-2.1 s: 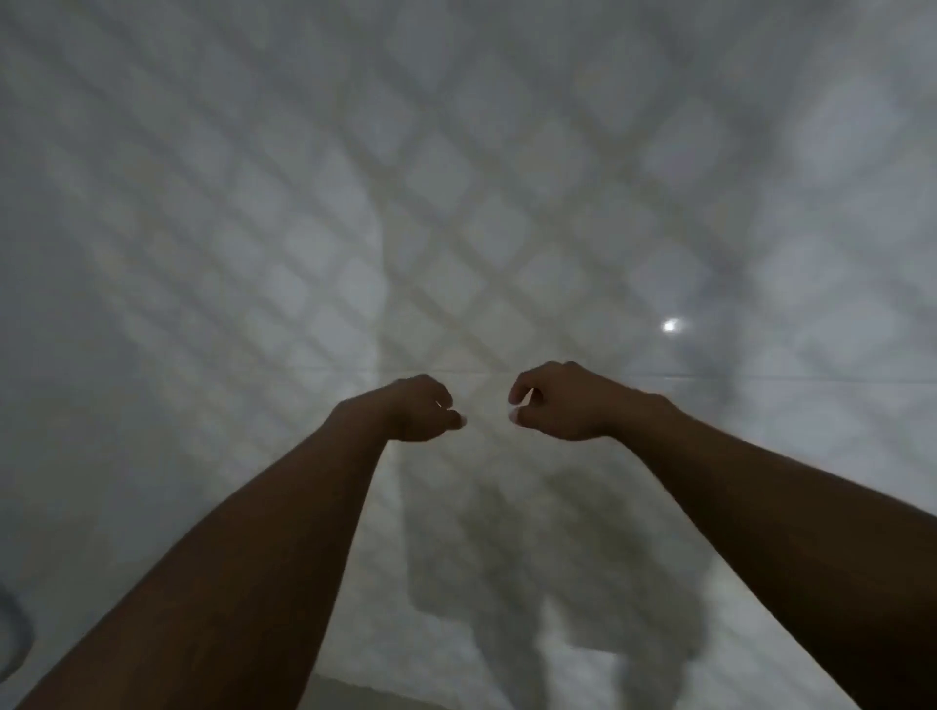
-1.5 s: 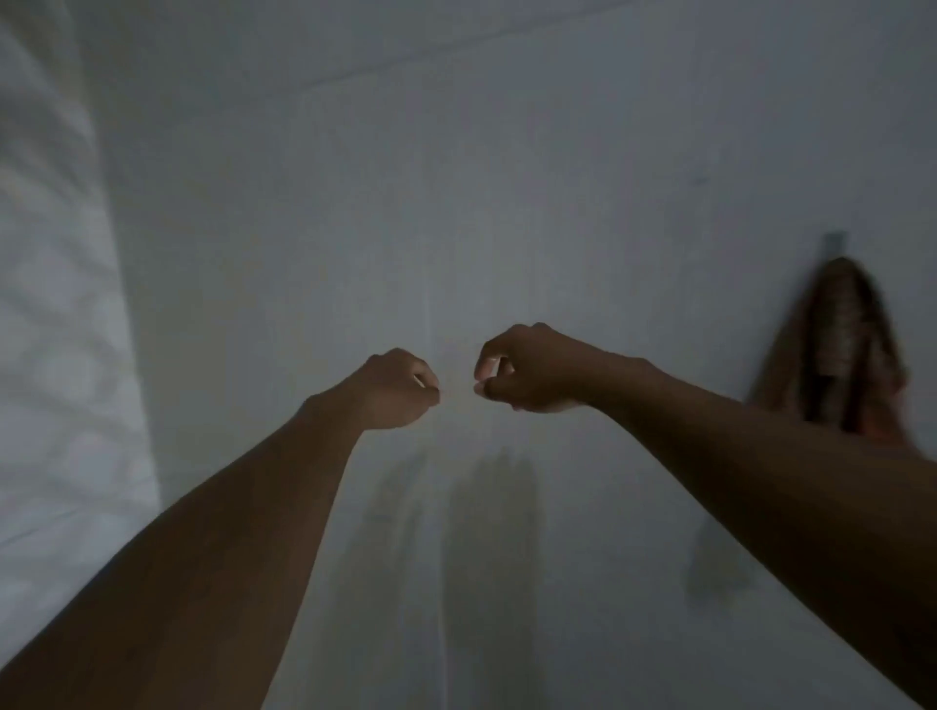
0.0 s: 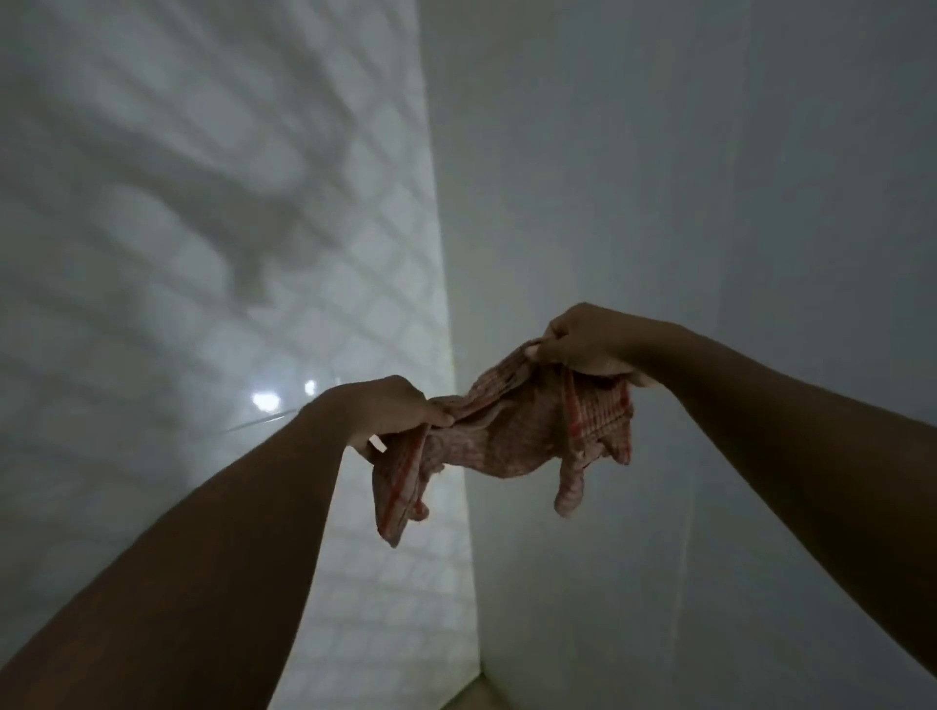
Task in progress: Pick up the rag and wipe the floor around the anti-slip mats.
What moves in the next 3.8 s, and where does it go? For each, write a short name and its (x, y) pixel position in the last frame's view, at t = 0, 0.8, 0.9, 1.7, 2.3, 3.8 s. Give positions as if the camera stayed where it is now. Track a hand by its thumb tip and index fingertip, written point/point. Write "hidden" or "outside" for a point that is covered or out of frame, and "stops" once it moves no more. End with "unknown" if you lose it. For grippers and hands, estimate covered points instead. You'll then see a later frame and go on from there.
red checkered rag: (505, 429) outside outside hidden hidden hidden
left hand: (451, 422)/(433, 435) outside outside unknown
right hand: (527, 346)/(549, 369) outside outside unknown

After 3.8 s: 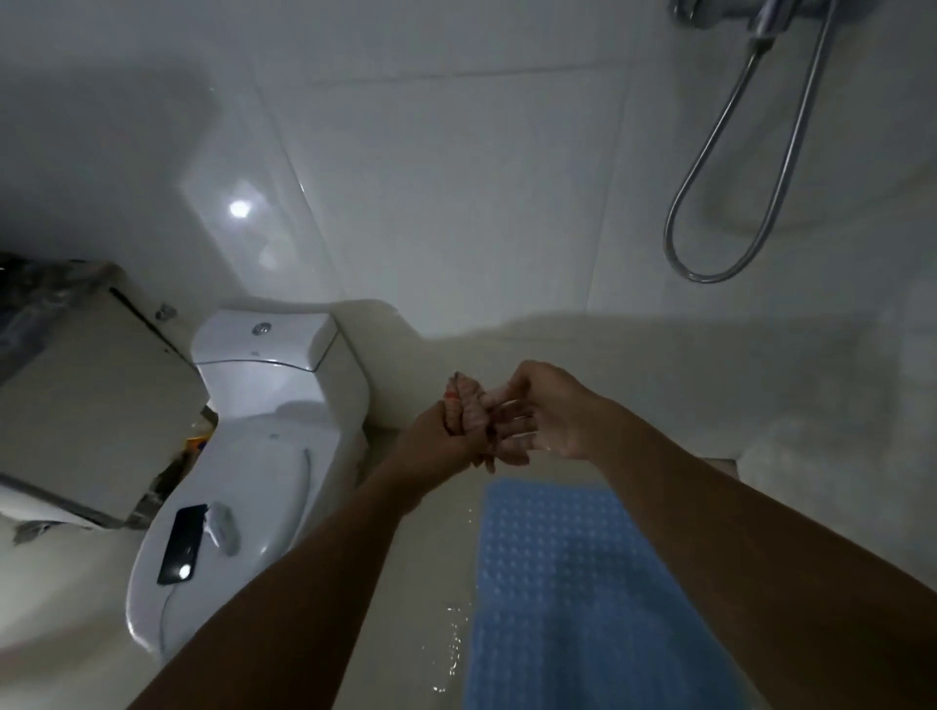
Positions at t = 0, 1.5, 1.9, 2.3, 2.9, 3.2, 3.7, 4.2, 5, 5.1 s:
red checkered rag: (471, 417) (447, 698) (447, 705) (456, 674) (462, 573) (466, 552) (469, 527) (468, 526) (473, 492) (473, 492)
left hand: (496, 433)/(498, 433) (439, 697)/(433, 679) outside/(455, 694) (467, 693)/(465, 661) (473, 585)/(469, 560) (476, 562)/(471, 538) (480, 536)/(474, 514) (480, 529)/(470, 515) (492, 491)/(487, 474) (491, 490)/(487, 473)
right hand: (512, 396)/(485, 410) (452, 693)/(462, 693) (479, 652)/(480, 653) (483, 634)/(487, 611) (490, 553)/(497, 535) (491, 546)/(497, 528) (516, 528)/(527, 511) stops

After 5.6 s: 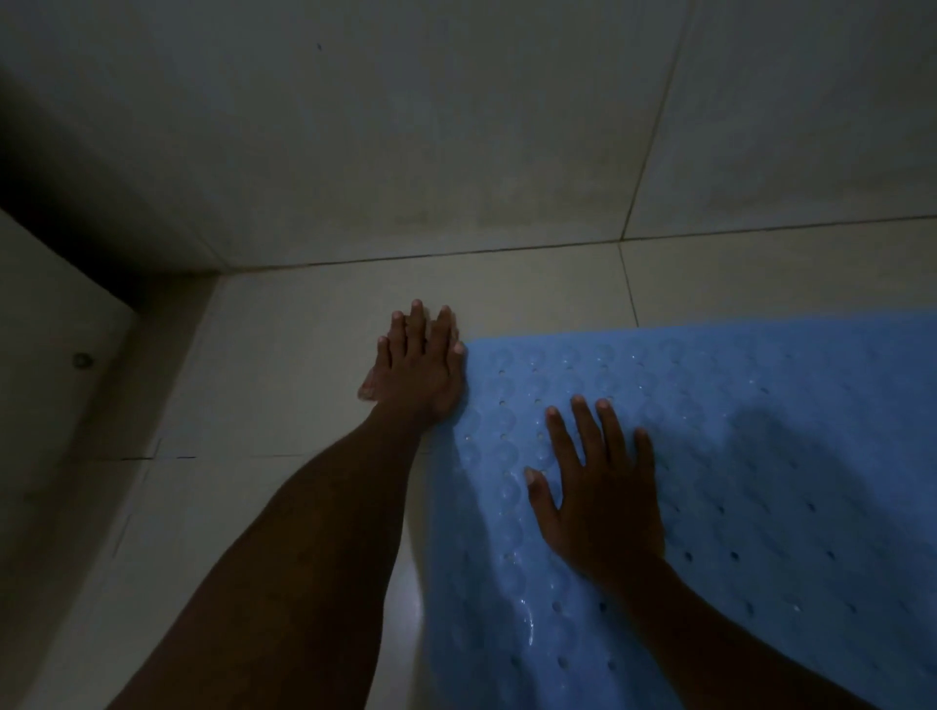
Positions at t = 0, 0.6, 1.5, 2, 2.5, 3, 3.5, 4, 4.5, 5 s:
red checkered rag: (410, 359) (498, 314) (623, 311) (626, 306) (813, 281) outside outside outside outside hidden
left hand: (455, 342)/(440, 307) (525, 328)/(499, 293) (606, 368)/(586, 321) (598, 428)/(568, 370) (803, 494)/(772, 427) outside outside outside outside outside
right hand: (535, 474)/(558, 414) (535, 468)/(559, 409) (646, 428)/(675, 380) (608, 341)/(590, 313) (765, 299)/(748, 271) outside outside outside outside unknown

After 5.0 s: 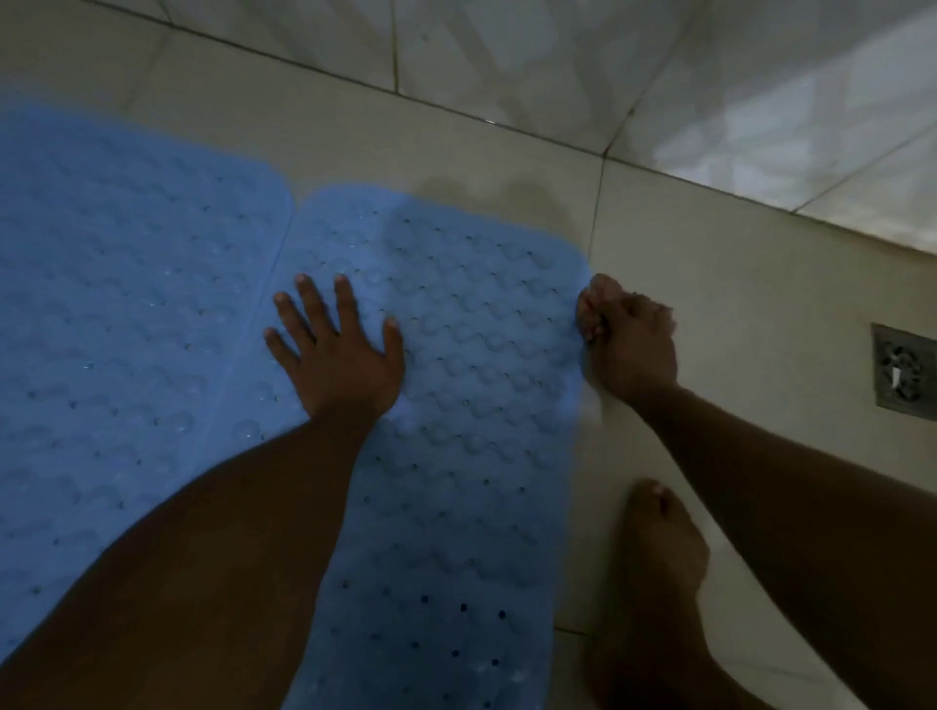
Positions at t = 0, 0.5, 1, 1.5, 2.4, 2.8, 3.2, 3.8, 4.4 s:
red checkered rag: (615, 310) (605, 398) (609, 401) (611, 405) (580, 610) (566, 663) outside outside outside
left hand: (386, 322)/(334, 282) (389, 322)/(336, 283) (457, 502)/(405, 451) (463, 506)/(405, 455) outside/(428, 681) outside/(422, 699) outside outside outside
right hand: (601, 321)/(600, 295) (600, 412)/(593, 371) (584, 422)/(596, 380) (586, 422)/(593, 381) (556, 642)/(562, 594) (561, 688)/(563, 639) outside (551, 669)/(560, 672) outside

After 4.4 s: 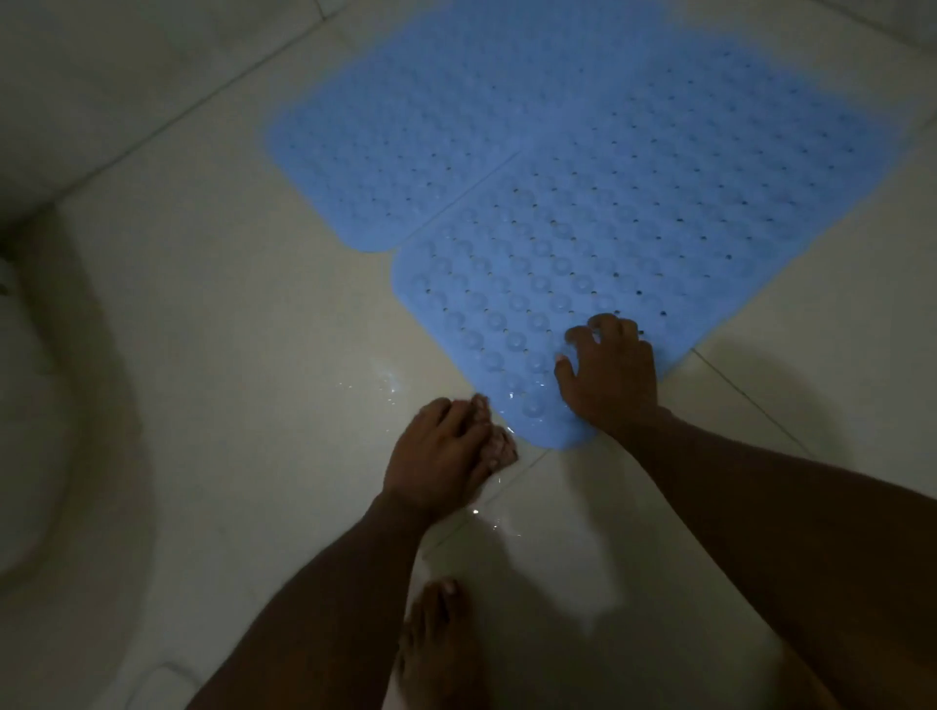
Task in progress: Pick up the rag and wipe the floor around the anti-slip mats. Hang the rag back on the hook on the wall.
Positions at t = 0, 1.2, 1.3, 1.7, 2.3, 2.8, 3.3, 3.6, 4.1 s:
red checkered rag: (477, 442) (431, 37) outside outside outside outside outside hidden hidden
left hand: (491, 447)/(482, 427) outside/(425, 0) outside outside outside outside outside unknown
right hand: (563, 367)/(576, 352) (435, 2)/(455, 1) outside outside outside outside outside unknown

